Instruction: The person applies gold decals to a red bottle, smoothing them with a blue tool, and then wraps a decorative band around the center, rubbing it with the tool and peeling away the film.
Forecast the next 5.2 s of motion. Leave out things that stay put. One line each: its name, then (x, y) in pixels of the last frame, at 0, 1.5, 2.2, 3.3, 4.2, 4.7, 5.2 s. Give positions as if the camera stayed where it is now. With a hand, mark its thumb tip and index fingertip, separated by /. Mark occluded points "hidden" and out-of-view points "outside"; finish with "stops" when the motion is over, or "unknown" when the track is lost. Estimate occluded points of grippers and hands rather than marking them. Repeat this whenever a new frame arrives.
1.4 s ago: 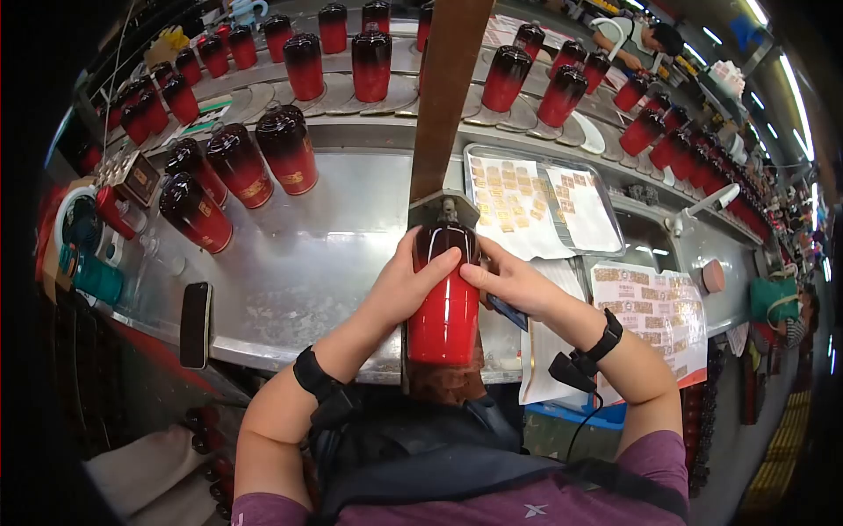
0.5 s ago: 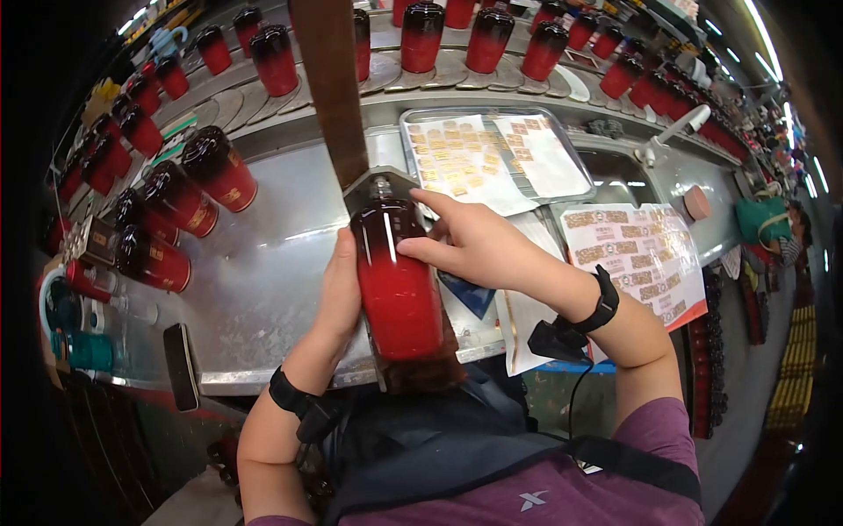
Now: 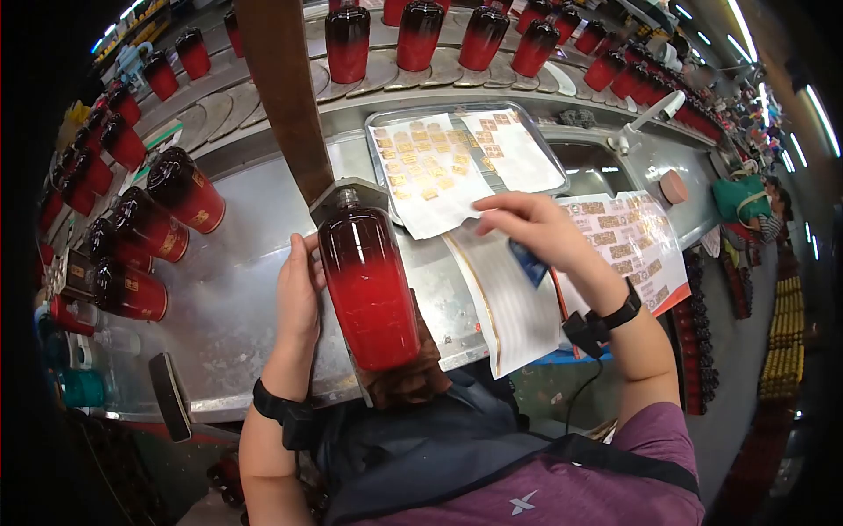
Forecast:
blue squeegee card: (529, 262) (486, 169) (564, 163) (536, 242) (413, 255) stops
gold character decal: hidden (459, 161) (523, 160) (466, 216) (350, 270) (358, 261) (357, 259)
left hand: (294, 235)/(334, 232) (292, 236)/(324, 234) (307, 246)/(322, 230) (347, 267)/(343, 233) (332, 259)/(324, 228) (369, 288)/(318, 228) (366, 286)/(317, 227)
right hand: (487, 218)/(474, 208) (462, 157)/(466, 147) (541, 148)/(543, 147) (496, 196)/(487, 188) (349, 232)/(346, 234) stops

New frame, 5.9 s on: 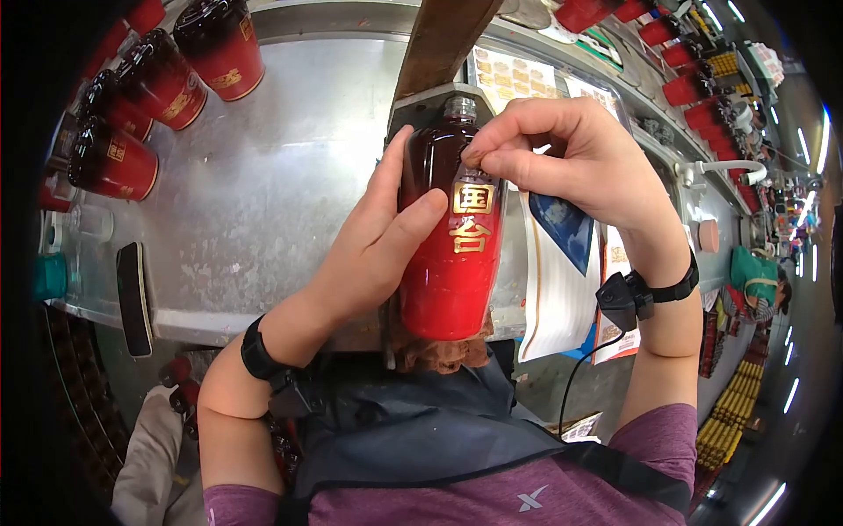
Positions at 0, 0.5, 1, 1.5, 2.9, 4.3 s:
left hand: (439, 193)/(413, 132) (473, 234)/(412, 136) (467, 233)/(413, 134) (465, 234)/(410, 130) (466, 227)/(410, 133) (477, 162)/(449, 115)
right hand: (491, 166)/(475, 161) (489, 165)/(474, 158) (496, 162)/(474, 162) (491, 162)/(473, 160) (496, 162)/(472, 146) (508, 152)/(505, 107)

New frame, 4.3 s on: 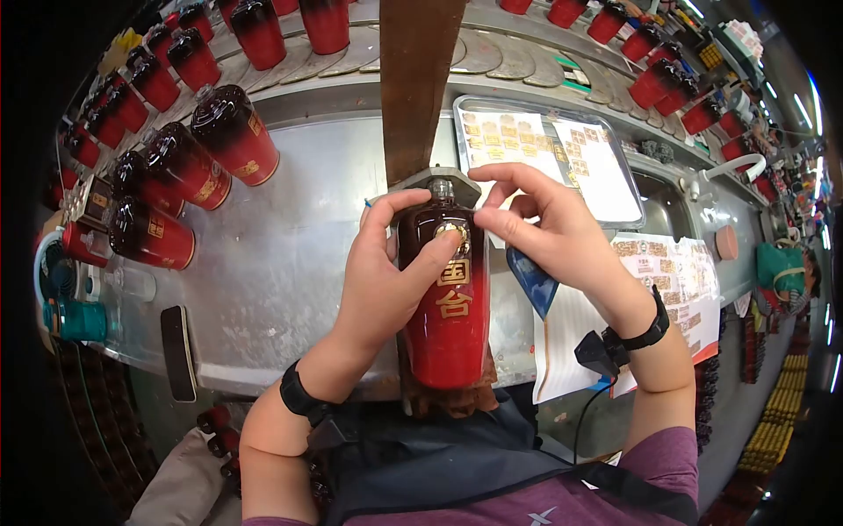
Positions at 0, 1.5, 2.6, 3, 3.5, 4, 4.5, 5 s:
blue squeegee card: (532, 279) (528, 297) (517, 229) (515, 228) (511, 251) (507, 248) (514, 241) (512, 241)
left hand: (451, 239)/(428, 198) (402, 217)/(426, 203) (444, 240)/(437, 201) (442, 237)/(434, 199) (449, 248)/(439, 203) (448, 251)/(443, 203) (441, 253)/(446, 205) (455, 250)/(446, 209)
right hand: (478, 225)/(474, 182) (485, 230)/(472, 203) (516, 217)/(510, 184) (514, 223)/(508, 187) (513, 240)/(507, 206) (510, 233)/(503, 197) (512, 227)/(506, 197) (507, 224)/(500, 194)

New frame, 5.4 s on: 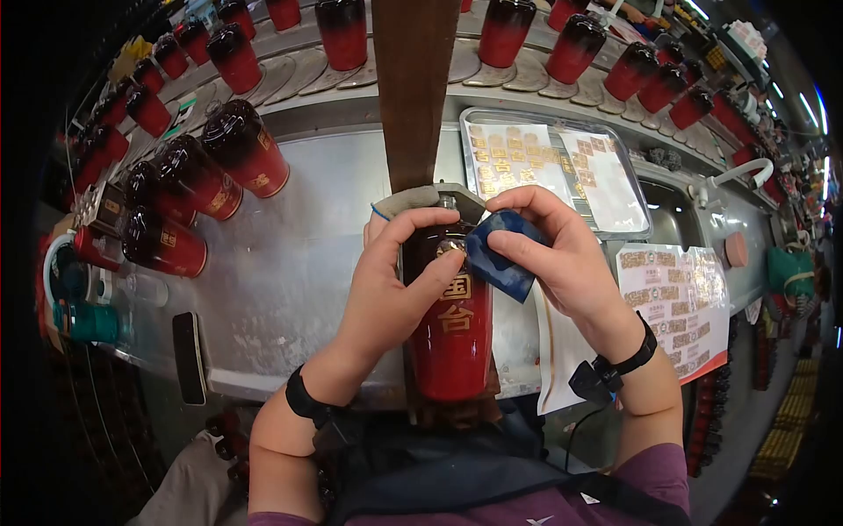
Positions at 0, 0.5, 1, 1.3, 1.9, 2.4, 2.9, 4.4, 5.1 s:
blue squeegee card: (506, 254) (505, 252) (506, 242) (503, 242) (507, 232) (513, 236) (502, 235) (522, 251) (527, 242)
left hand: (455, 261)/(448, 224) (460, 262)/(451, 222) (461, 258)/(453, 221) (461, 257)/(451, 220) (456, 252)/(449, 217) (457, 257)/(453, 218) (462, 256)/(455, 218) (453, 248)/(458, 213) (451, 230)/(456, 205)
right hand: (496, 237)/(489, 207) (497, 236)/(493, 206) (502, 228)/(496, 197) (501, 224)/(492, 196) (502, 216)/(496, 186) (508, 221)/(501, 192) (495, 219)/(486, 192) (518, 230)/(510, 209) (527, 220)/(520, 196)

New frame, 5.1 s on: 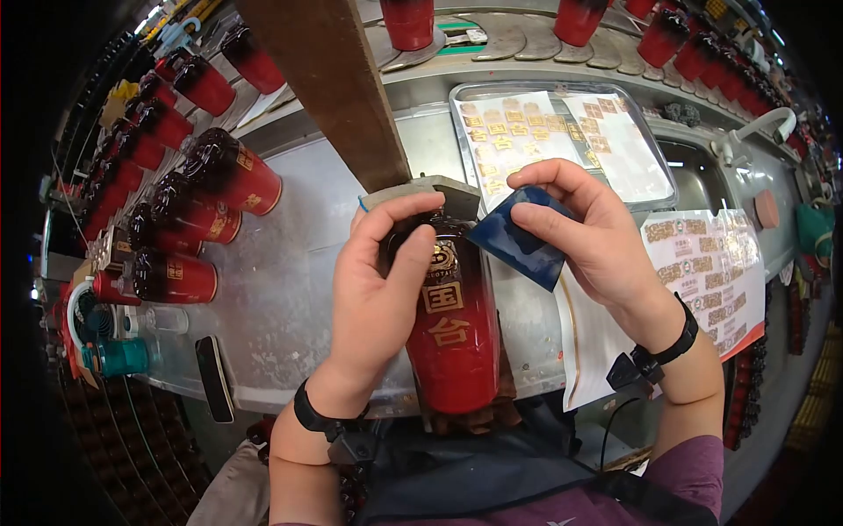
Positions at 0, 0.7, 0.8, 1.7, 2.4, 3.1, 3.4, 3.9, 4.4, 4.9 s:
blue squeegee card: (523, 237) (531, 293) (524, 300) (524, 271) (544, 242) (643, 338) (666, 374) (653, 425) (547, 307) (517, 254)
left hand: (430, 236)/(436, 204) (425, 255)/(427, 218) (423, 256)/(427, 220) (440, 275)/(424, 217) (348, 243)/(379, 210) (357, 255)/(373, 242) (345, 314)/(350, 293) (360, 410)/(339, 382) (360, 356)/(345, 294) (404, 313)/(389, 232)
right hand: (520, 212)/(510, 182) (489, 211)/(471, 219) (477, 230)/(461, 225) (517, 233)/(505, 222) (538, 210)/(525, 187) (641, 319)/(633, 283) (672, 350)/(663, 317) (662, 423)/(668, 393) (551, 292)/(551, 259) (518, 247)/(517, 205)

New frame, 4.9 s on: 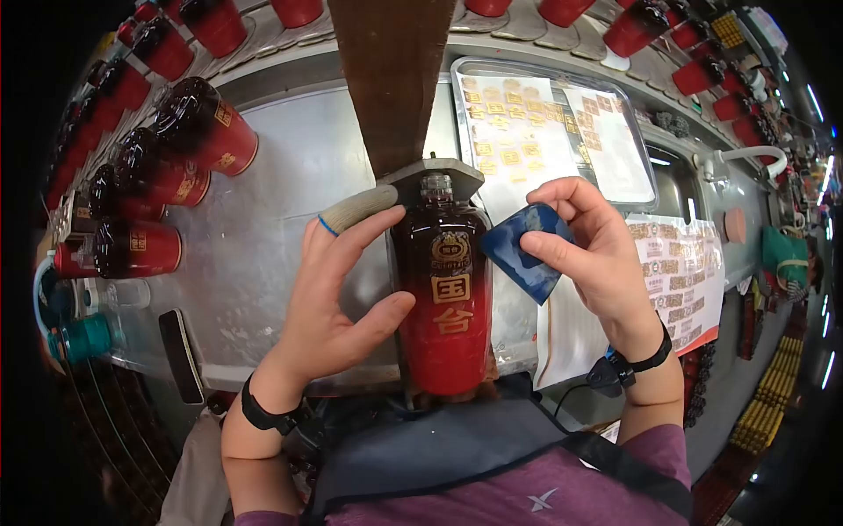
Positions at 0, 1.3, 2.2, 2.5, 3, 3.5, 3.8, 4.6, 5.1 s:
blue squeegee card: (527, 250) (558, 278) (502, 317) (504, 311) (506, 306) (509, 301) stops
left hand: (407, 301)/(398, 214) (446, 298)/(449, 278) (427, 279)/(420, 255) (432, 265)/(420, 250) (427, 258)/(413, 242) (436, 257)/(424, 214) (433, 260)/(423, 239) (432, 253)/(418, 243) (430, 250)/(419, 242)
right hand: (529, 244)/(531, 201) (549, 227)/(534, 236) (463, 270)/(471, 253) (465, 255)/(476, 246) (467, 250)/(485, 245) (468, 249)/(479, 239) (473, 253)/(483, 245) (470, 247)/(481, 237) (467, 248)/(476, 232)

